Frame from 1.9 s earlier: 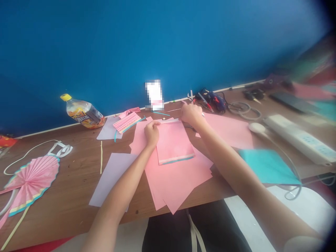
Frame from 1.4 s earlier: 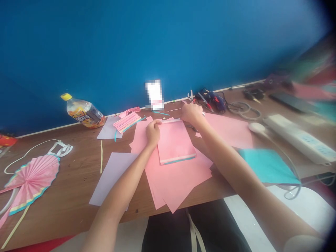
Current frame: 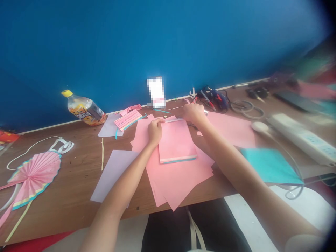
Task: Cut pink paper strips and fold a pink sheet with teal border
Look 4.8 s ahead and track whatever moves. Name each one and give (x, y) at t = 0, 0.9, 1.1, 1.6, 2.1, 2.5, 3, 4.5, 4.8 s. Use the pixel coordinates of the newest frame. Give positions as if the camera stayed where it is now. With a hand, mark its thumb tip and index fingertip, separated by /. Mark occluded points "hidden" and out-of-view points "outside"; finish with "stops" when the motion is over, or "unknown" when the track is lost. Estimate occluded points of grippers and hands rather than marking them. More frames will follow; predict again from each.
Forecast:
left hand: (157, 125)/(165, 123) (159, 125)/(163, 124) (159, 125)/(163, 123) (165, 127)/(170, 127) (166, 129)/(172, 127) (169, 128)/(173, 124) (171, 129)/(173, 122) (177, 129)/(176, 122) (180, 129)/(179, 120)
right hand: (184, 117)/(186, 110) (187, 114)/(185, 109) (188, 113)/(185, 108) (188, 115)/(186, 109) (188, 114)/(186, 108) (188, 115)/(186, 110) (188, 114)/(186, 103) (186, 115)/(186, 111) (187, 115)/(186, 111)

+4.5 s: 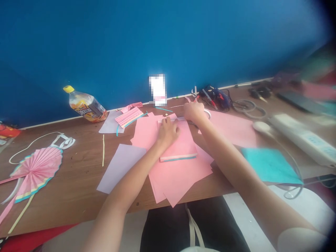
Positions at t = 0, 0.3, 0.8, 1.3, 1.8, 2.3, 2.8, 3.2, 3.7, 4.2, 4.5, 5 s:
pink sheet with teal border: (177, 140) (178, 140) (177, 139) (175, 143) (175, 144) (175, 145) (173, 145) (179, 142) (172, 146) (169, 148) stops
thin white tape roll: (206, 114) (206, 114) hidden hidden hidden hidden hidden hidden (189, 97) (186, 98) (186, 102) (186, 108)
left hand: (178, 127)/(177, 120) (181, 127)/(181, 118) (176, 118)/(179, 112) (175, 116)/(176, 116) (173, 116)/(170, 121) (175, 116)/(173, 121) (173, 115)/(173, 118) (170, 115)/(170, 117) (173, 121)/(173, 123) (171, 123)/(169, 126) (170, 123)/(169, 125) (173, 124)/(172, 123)
right hand: (188, 113)/(187, 109) (188, 113)/(187, 109) (187, 115)/(185, 113) (183, 117)/(177, 116) (174, 114)/(173, 113) (177, 117)/(175, 117) (176, 115)/(175, 118) (176, 108)/(175, 110) (191, 88)/(187, 91) (185, 92)/(181, 86) (180, 102)/(176, 101) (179, 115)/(175, 116)

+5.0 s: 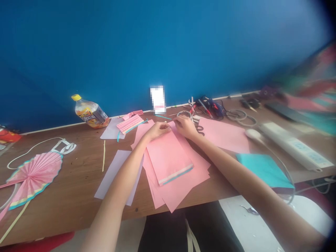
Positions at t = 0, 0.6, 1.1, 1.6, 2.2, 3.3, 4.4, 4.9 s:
pink sheet with teal border: (169, 154) (167, 157) (171, 153) (174, 147) stops
black-handled scissors: (197, 129) (197, 129) (197, 129) (193, 130) (195, 125) (182, 129) stops
left hand: (171, 131)/(171, 130) (172, 132)/(171, 133) (170, 127)/(168, 131) (168, 124)/(169, 124) (168, 124)/(169, 123) (164, 122)/(164, 125) (166, 125)/(166, 125) (166, 125)/(166, 126)
right hand: (177, 123)/(173, 123) (175, 132)/(172, 126) (200, 130)/(195, 129) (199, 132)/(193, 130) (199, 127)/(192, 122) (185, 133)/(180, 129) stops

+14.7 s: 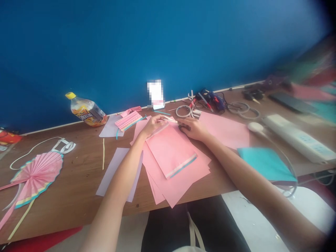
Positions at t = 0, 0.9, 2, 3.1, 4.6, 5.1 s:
left hand: (166, 122)/(169, 120) (165, 119)/(166, 122) (163, 120)/(165, 122) (162, 118)/(163, 120) (157, 114)/(157, 116) (156, 112)/(158, 115)

